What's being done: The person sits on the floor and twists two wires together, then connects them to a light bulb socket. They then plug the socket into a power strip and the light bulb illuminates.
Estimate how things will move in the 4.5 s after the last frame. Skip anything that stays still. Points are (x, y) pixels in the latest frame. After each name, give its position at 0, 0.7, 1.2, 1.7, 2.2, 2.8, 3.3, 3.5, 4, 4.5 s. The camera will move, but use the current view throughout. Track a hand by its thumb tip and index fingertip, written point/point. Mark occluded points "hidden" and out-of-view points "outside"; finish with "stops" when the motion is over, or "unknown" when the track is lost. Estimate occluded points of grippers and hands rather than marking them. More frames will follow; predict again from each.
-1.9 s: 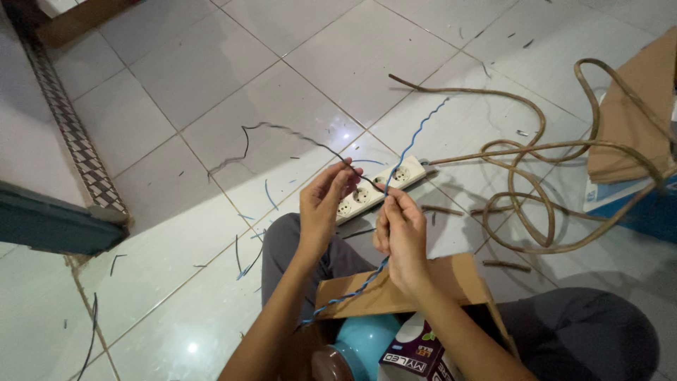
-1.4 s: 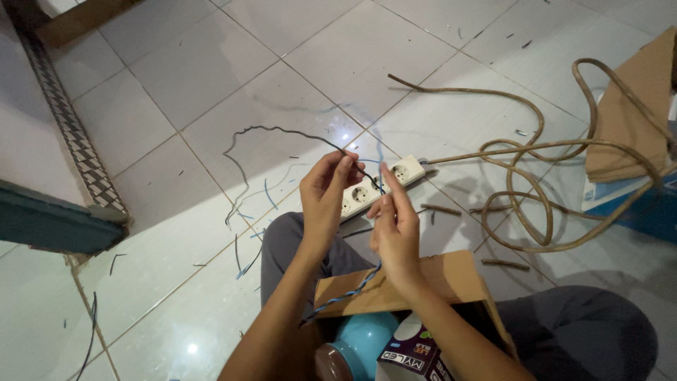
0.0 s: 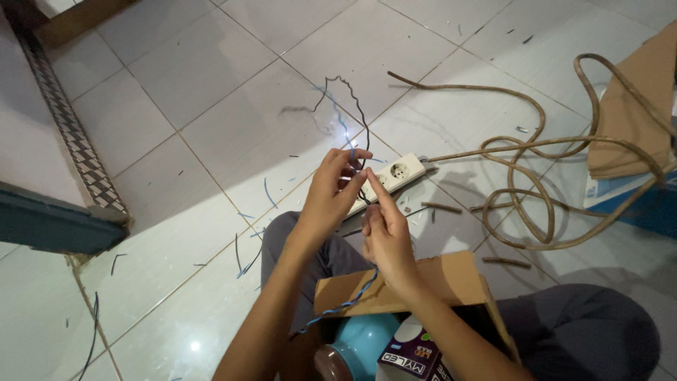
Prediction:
twisted blue and black wires: (368, 201) (357, 208) (360, 199) (369, 199) (376, 194) (374, 194) (375, 205) (381, 207) (387, 203) (387, 201)
left hand: (364, 174)/(367, 160) (356, 178)/(347, 161) (359, 172)/(357, 158) (361, 167)/(366, 158) (372, 170)/(356, 160) (375, 181)/(361, 179) (384, 217)/(383, 205) (352, 228)/(357, 215) (247, 203)/(229, 184) (331, 179)/(346, 169)
right hand: (369, 208)/(369, 172) (360, 217)/(355, 192) (359, 209)/(363, 174) (369, 205)/(382, 165) (373, 196)/(366, 176) (370, 216)/(371, 183) (372, 209)/(389, 169) (371, 212)/(396, 164) (379, 208)/(395, 169) (379, 206)/(396, 179)

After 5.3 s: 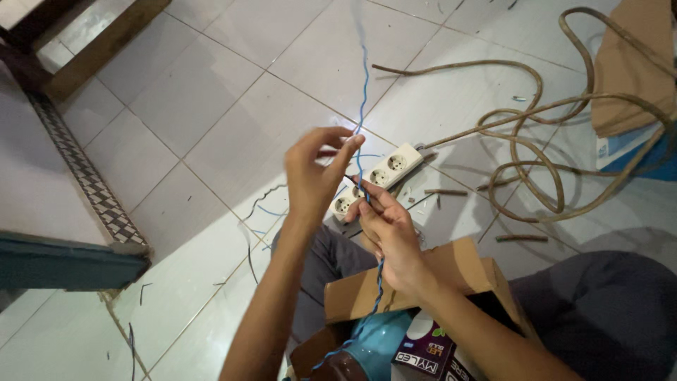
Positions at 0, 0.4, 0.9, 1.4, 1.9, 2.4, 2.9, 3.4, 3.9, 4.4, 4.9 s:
twisted blue and black wires: (365, 196) (355, 200) (351, 197) (352, 198) (331, 215) (348, 200) (349, 202) (332, 200) (321, 215) (324, 217) (329, 217)
left hand: (354, 140)/(349, 137) (339, 177)/(347, 174) (344, 182)/(325, 168) (292, 179)/(313, 172) (325, 151)/(333, 179) (317, 175)/(328, 175) (317, 167)/(330, 162) (328, 163)/(331, 159) (315, 180)/(317, 209) (322, 186)/(318, 187) (326, 189)/(338, 181)
right hand: (363, 203)/(354, 183) (353, 209)/(347, 188) (353, 203)/(352, 174) (356, 204)/(349, 173) (341, 226)/(328, 210) (354, 209)/(343, 186) (351, 211)/(348, 174) (345, 220)/(328, 192) (339, 232)/(319, 209) (333, 235)/(329, 186) (340, 235)/(329, 206)

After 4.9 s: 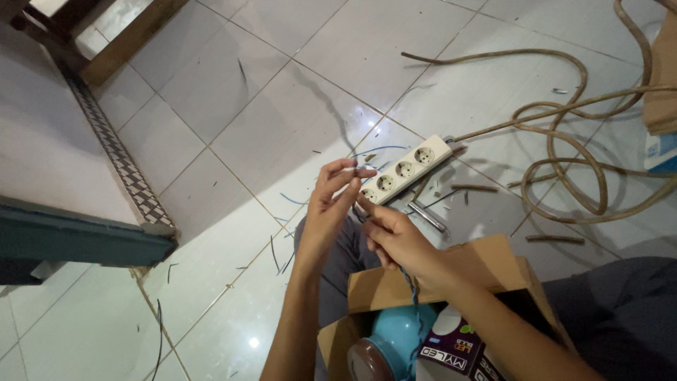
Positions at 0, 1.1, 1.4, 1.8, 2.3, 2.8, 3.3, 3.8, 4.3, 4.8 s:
twisted blue and black wires: (358, 210) (378, 192) (378, 196) (370, 205) (383, 196) (379, 201) (357, 199) (352, 168) (353, 167) (344, 176)
left hand: (356, 181)/(368, 173) (374, 180)/(374, 165) (364, 192)/(371, 182) (369, 191)/(361, 175) (354, 188)/(359, 178) (358, 184)/(388, 149) (359, 178)/(346, 176) (320, 164)/(337, 147) (333, 145)/(339, 146) (335, 159)/(335, 155)
right hand: (368, 228)/(356, 199) (376, 201)/(371, 205) (383, 200)/(376, 202) (367, 216)/(361, 216) (381, 205)/(375, 214) (385, 205)/(378, 219) (364, 210)/(367, 220) (356, 175)/(353, 192) (356, 173)/(355, 194) (342, 189)/(347, 202)

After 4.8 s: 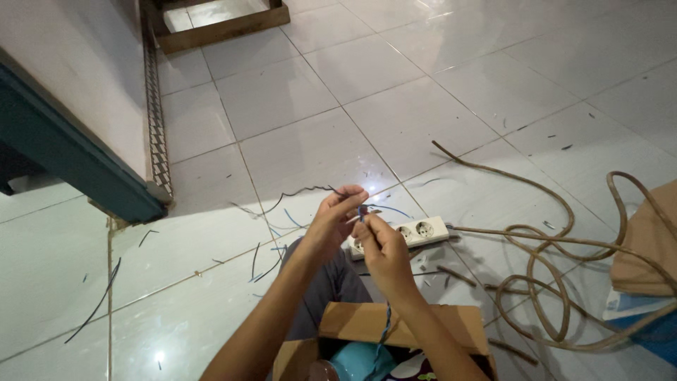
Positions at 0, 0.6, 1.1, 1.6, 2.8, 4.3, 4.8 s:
twisted blue and black wires: (362, 215) (374, 209) (372, 211) (387, 202) (366, 214) (362, 228) (362, 222)
left hand: (359, 199)/(359, 196) (350, 184)/(358, 184) (315, 154)/(302, 139) (308, 190)/(321, 184) (361, 182)/(369, 179) (358, 208)/(354, 205) (353, 205)/(352, 201)
right hand: (358, 224)/(357, 236) (379, 218)/(370, 233) (373, 220)/(366, 234) (380, 211)/(371, 218) (358, 229)/(354, 241) (357, 247)/(382, 195) (357, 243)/(381, 190)

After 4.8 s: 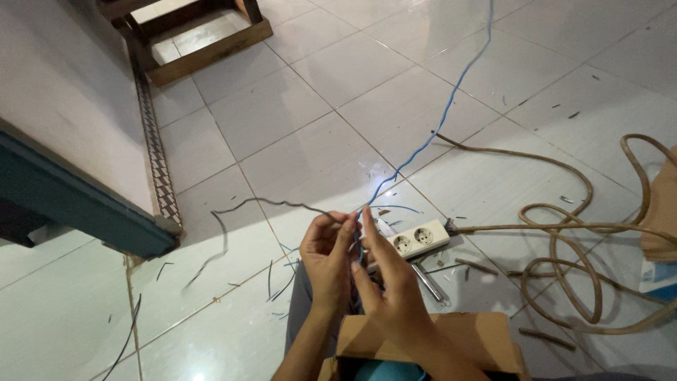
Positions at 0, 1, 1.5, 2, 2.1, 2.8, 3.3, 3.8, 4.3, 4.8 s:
twisted blue and black wires: (359, 241) (373, 232) (382, 225) (386, 222) (386, 222) (402, 217) (402, 224) (387, 221) stops
left hand: (349, 223)/(347, 219) (365, 224)/(358, 211) (376, 214)/(362, 211) (370, 202)/(375, 192) (377, 200)/(381, 187) (391, 215)/(387, 224) (384, 204)/(390, 198) (384, 201)/(395, 206) (376, 204)/(384, 202) (384, 208)/(377, 216)
right hand: (356, 265)/(372, 208) (378, 239)/(368, 233) (386, 232)/(380, 214) (393, 232)/(384, 217) (394, 230)/(384, 216) (400, 212)/(397, 227) (405, 218)/(405, 229) (388, 228)/(388, 236) (388, 228)/(379, 239) (388, 225)/(381, 244)

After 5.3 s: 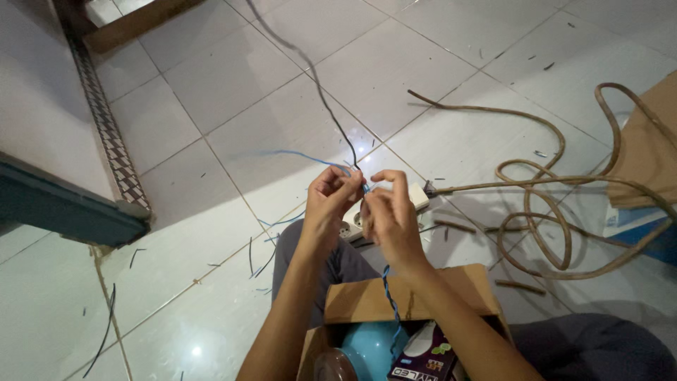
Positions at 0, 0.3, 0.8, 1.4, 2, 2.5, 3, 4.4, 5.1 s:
twisted blue and black wires: (365, 190) (375, 208) (386, 215) (377, 214) (342, 209) (346, 206) (335, 200) (326, 215) (347, 228)
left hand: (354, 175)/(350, 181) (372, 192)/(362, 195) (361, 190)/(363, 192) (372, 209)/(359, 200) (370, 207)/(376, 187) (330, 214)/(331, 222) (328, 187)/(334, 187) (321, 199)/(318, 203) (319, 216)/(315, 217)
right hand: (372, 190)/(366, 186) (384, 172)/(370, 182) (410, 166)/(397, 177) (377, 222)/(380, 221) (358, 213)/(350, 209) (355, 196)/(344, 204) (342, 207)/(341, 225) (326, 222)/(329, 231) (350, 207)/(335, 225)

